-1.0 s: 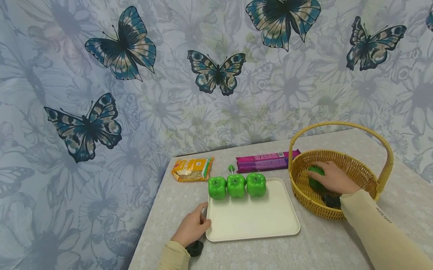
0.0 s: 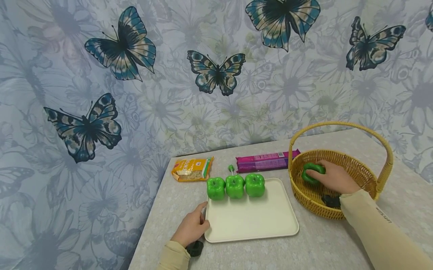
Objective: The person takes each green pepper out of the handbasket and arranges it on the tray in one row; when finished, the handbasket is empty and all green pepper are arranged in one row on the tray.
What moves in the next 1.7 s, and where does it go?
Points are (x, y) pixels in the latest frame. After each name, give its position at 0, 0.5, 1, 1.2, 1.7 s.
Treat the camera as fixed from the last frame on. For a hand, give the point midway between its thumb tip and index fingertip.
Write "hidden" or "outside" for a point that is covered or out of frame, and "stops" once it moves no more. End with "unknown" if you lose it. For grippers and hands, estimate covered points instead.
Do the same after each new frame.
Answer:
green bell pepper: (313, 173) (315, 173) (315, 172) (315, 172) (296, 164)
right hand: (305, 170) (308, 163) (305, 168) (307, 168) (287, 161)

